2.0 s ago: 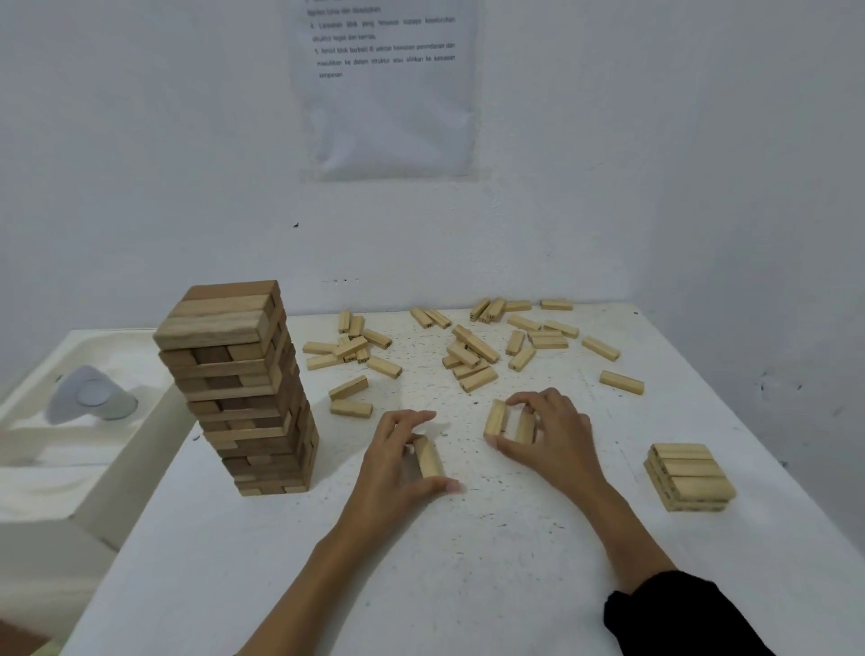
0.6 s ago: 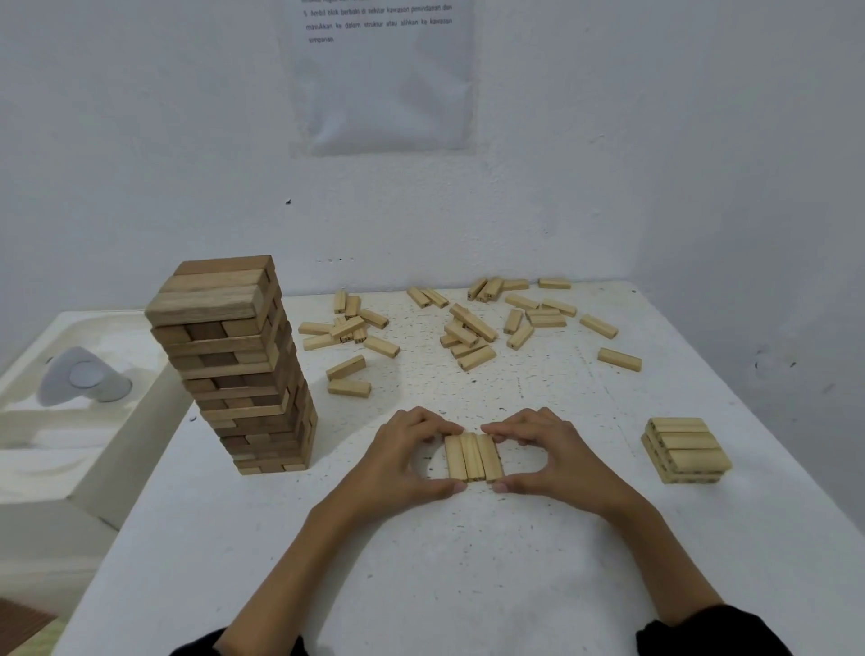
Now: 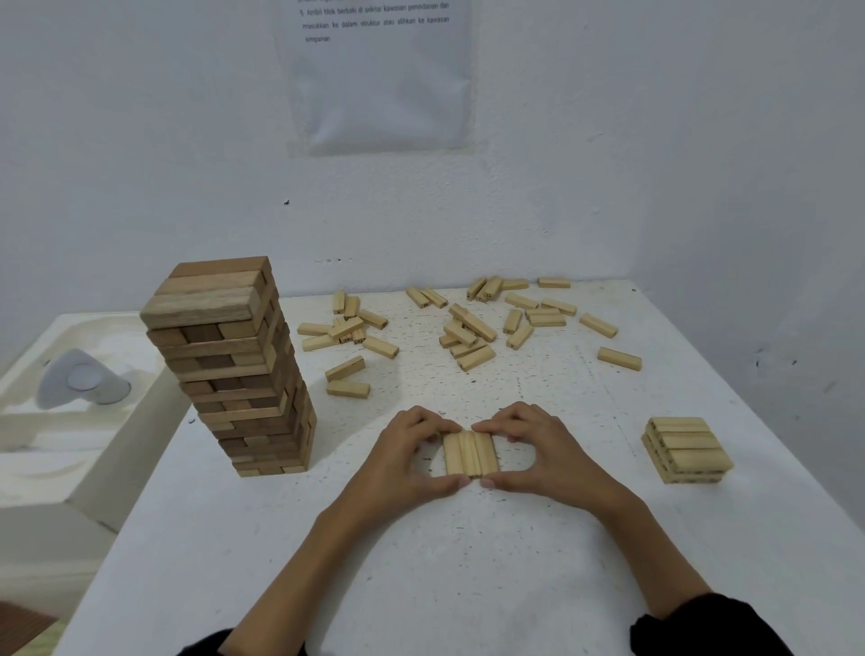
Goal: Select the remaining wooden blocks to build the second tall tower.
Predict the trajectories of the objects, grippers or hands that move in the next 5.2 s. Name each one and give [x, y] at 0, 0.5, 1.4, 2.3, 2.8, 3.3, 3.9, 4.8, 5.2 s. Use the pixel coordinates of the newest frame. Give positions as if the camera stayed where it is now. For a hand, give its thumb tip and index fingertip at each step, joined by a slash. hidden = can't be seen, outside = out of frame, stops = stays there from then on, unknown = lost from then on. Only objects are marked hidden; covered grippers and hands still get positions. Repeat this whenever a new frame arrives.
light wooden block: [454, 454] [463, 455] [680, 429] [675, 434] stops
light wooden block: [470, 453] [480, 454] [699, 430] stops
light wooden block: [487, 453] [498, 454] [719, 431] stops
light wooden block: [461, 333] [461, 333] [461, 333] [461, 333] [461, 333] [461, 333] [448, 329] [421, 448] [412, 465]
light wooden block: [480, 329] [480, 329] [480, 329] [480, 329] [480, 329] [480, 329] [477, 324] [479, 434] [479, 462]
light wooden block: [520, 335] [520, 335] [520, 335] [520, 335] [520, 335] [520, 335] [499, 333] [513, 437] [517, 438]
left hand: [471, 480]/[466, 430] [485, 487]/[480, 433] [708, 459]/[686, 406] [656, 404]/[637, 363] [472, 363]/[471, 346] [473, 341]/[450, 314] [472, 331]/[451, 307] [435, 468]/[442, 427] [393, 479]/[424, 456]
right hand: [475, 481]/[466, 425] [484, 483]/[475, 428] [717, 459]/[691, 401] [684, 390]/[679, 359] [502, 370]/[511, 335] [501, 344]/[521, 318] [483, 332]/[492, 319] [489, 452]/[490, 432] [502, 461]/[501, 409]

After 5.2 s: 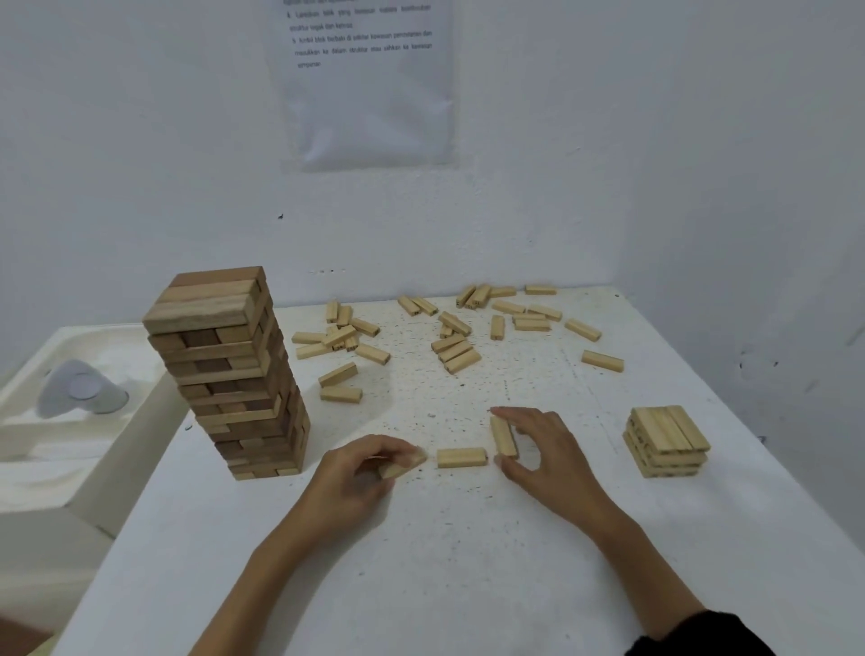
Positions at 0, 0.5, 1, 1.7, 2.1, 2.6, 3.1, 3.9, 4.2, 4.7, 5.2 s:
light wooden block: [403, 464] [455, 445] [459, 444] [459, 444] [466, 444] [609, 399] [681, 417] [670, 422] stops
light wooden block: [462, 457] [462, 457] [462, 457] [462, 457] [468, 458] [616, 414] [690, 432] [680, 437] stops
light wooden block: [503, 436] [509, 422] [461, 429] [461, 429] [462, 431] [596, 383] [670, 404] [661, 408] stops
left hand: [384, 479]/[414, 455] [438, 461]/[458, 432] [460, 470]/[443, 405] [466, 481]/[424, 402] [465, 468]/[454, 420] [610, 428]/[582, 378] [695, 444]/[652, 397] [698, 464]/[648, 367] [634, 391]/[654, 377] [652, 396]/[698, 406] [593, 347]/[588, 331]
right hand: [489, 459]/[488, 409] [516, 435]/[508, 413] [491, 421]/[469, 403] [480, 471]/[479, 401] [466, 471]/[466, 421] [617, 431]/[606, 373] [697, 445]/[676, 395] [690, 460]/[666, 389] [769, 401]/[702, 384] [745, 402]/[678, 385] [680, 322]/[650, 316]

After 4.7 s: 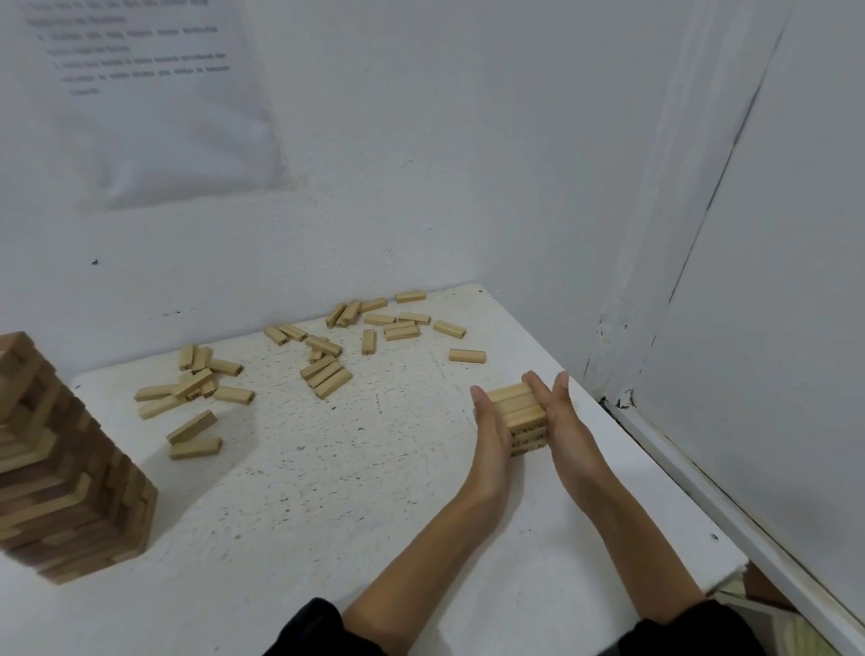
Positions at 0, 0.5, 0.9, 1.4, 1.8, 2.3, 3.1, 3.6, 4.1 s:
light wooden block: [401, 333] [401, 333] [401, 333] [401, 333] [408, 335] [372, 360] [312, 476] [341, 465] [351, 465]
light wooden block: [449, 329] [449, 329] [449, 329] [443, 327] [444, 325] [398, 351] [352, 466] [357, 467] [366, 465]
light wooden block: [468, 356] [468, 356] [458, 355] [470, 339] [458, 332] [423, 369] [395, 456] [394, 463] [399, 459]
left hand: [486, 386]/[532, 386] [437, 349]/[435, 334] [396, 332]/[400, 323] [395, 336]/[403, 321] [404, 333]/[406, 324] [370, 365]/[368, 355] [318, 507]/[320, 444] [342, 496]/[358, 432] [367, 485]/[363, 438]
right hand: [559, 375]/[519, 369] [501, 314]/[483, 311] [451, 368]/[448, 349] [459, 339]/[446, 337] [460, 338]/[447, 338] [403, 378]/[395, 363] [370, 450]/[365, 410] [393, 507]/[377, 433] [405, 477]/[393, 436]

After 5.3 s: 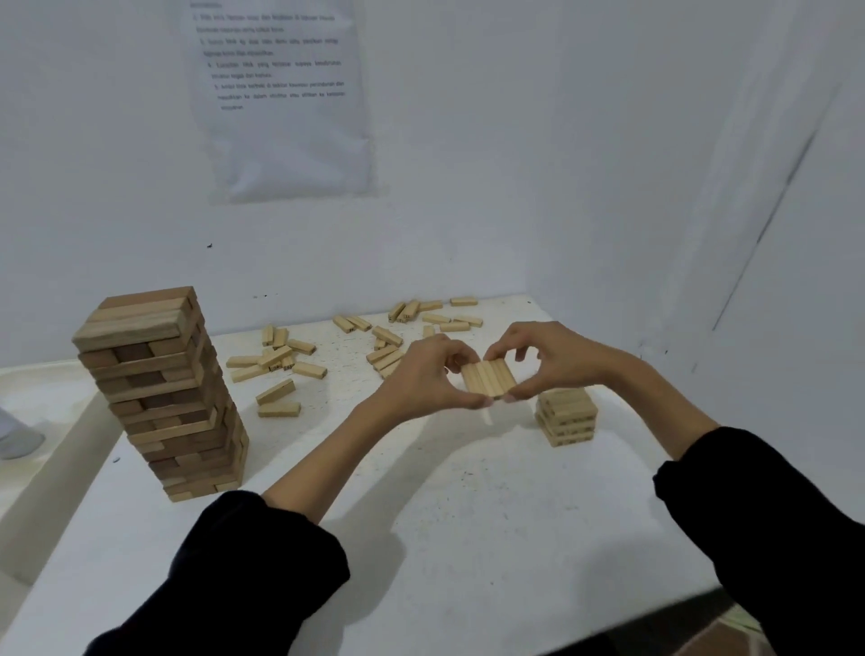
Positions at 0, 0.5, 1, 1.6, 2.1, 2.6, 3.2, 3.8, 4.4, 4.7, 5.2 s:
light wooden block: [474, 380] [548, 386] [550, 394] stops
light wooden block: [488, 379] [562, 384] [564, 393] stops
light wooden block: [503, 376] [575, 383] [579, 391] stops
light wooden block: hidden hidden hidden hidden hidden hidden [336, 376] [330, 403] [374, 481] [383, 485] [399, 479]
light wooden block: hidden hidden hidden hidden hidden hidden [405, 356] [415, 369] [418, 452] [419, 454] [404, 456]
light wooden block: hidden hidden hidden hidden hidden hidden hidden [415, 358] [413, 440] [417, 441] [400, 443]
left hand: [492, 400]/[481, 363] [567, 405]/[548, 366] [568, 411]/[553, 374] [456, 346]/[451, 334] [387, 341]/[401, 325] [372, 334]/[375, 319] [344, 368]/[348, 364] [337, 393]/[341, 385] [381, 489]/[386, 476] [386, 497]/[390, 458] [386, 475]/[350, 430]
right hand: [502, 399]/[482, 362] [576, 405]/[553, 368] [580, 412]/[557, 375] [493, 338]/[485, 326] [467, 331]/[442, 320] [418, 331]/[428, 319] [407, 340]/[407, 345] [407, 370]/[411, 357] [419, 467]/[388, 418] [432, 467]/[418, 428] [431, 474]/[447, 425]

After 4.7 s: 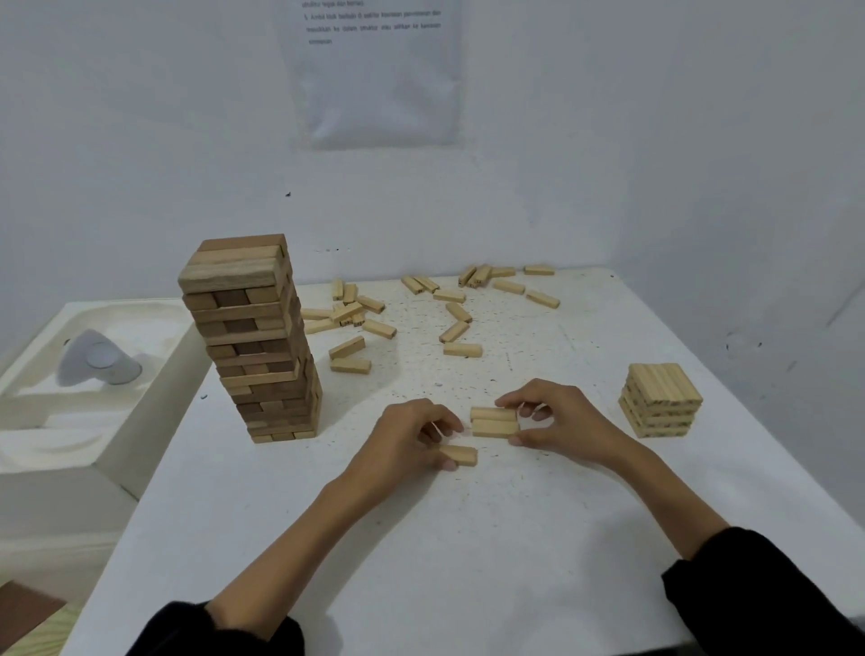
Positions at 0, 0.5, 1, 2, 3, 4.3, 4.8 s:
light wooden block: [458, 454] [477, 451] [477, 451] [653, 367] [678, 388] stops
light wooden block: [495, 427] [482, 428] [482, 428] [643, 355] [669, 375] stops
light wooden block: [493, 414] [477, 414] [477, 414] [634, 342] [662, 362] stops
left hand: [458, 466]/[464, 427] [466, 446]/[424, 394] [487, 475]/[450, 386] [639, 381]/[634, 336] [634, 345]/[699, 357] [705, 413]/[636, 328] [687, 403]/[627, 321]
right hand: [506, 442]/[494, 400] [516, 452]/[523, 400] [490, 478]/[499, 385] [664, 382]/[637, 334] [730, 363]/[661, 361] [683, 408]/[665, 347] [701, 392]/[681, 333]

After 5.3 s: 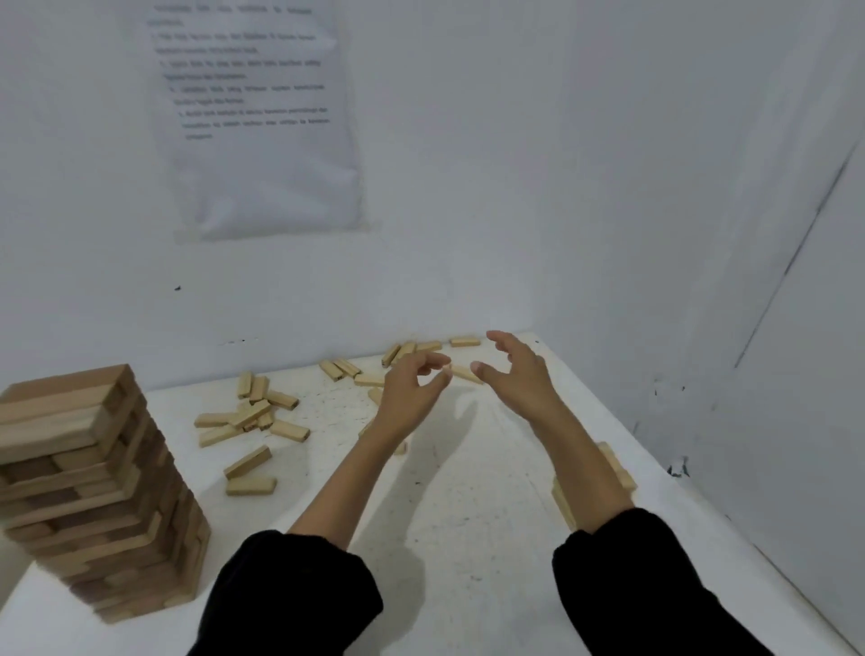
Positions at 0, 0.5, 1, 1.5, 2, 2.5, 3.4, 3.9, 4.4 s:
light wooden block: [408, 353] [408, 353] [407, 351] [403, 349] [382, 483] [402, 559] [399, 529] [395, 530] [394, 534]
light wooden block: [436, 364] [436, 364] [432, 362] [436, 375] [437, 469] [412, 524] [412, 524] [410, 528] [410, 531]
light wooden block: [466, 375] [466, 375] [456, 360] [460, 390] [471, 478] [443, 502] [425, 504] [428, 520] [427, 523]
left hand: [449, 369]/[451, 361] [402, 352]/[398, 344] [414, 351]/[403, 341] [399, 356]/[394, 348] [376, 498]/[380, 475] [405, 569]/[396, 520] [398, 530]/[392, 482] [420, 556]/[408, 493] [424, 567]/[403, 482]
right hand: [472, 361]/[486, 330] [467, 384]/[470, 356] [449, 363]/[444, 350] [444, 384]/[445, 372] [448, 476]/[444, 457] [442, 508]/[441, 476] [444, 499]/[424, 486] [420, 558]/[405, 492] [424, 558]/[410, 480]

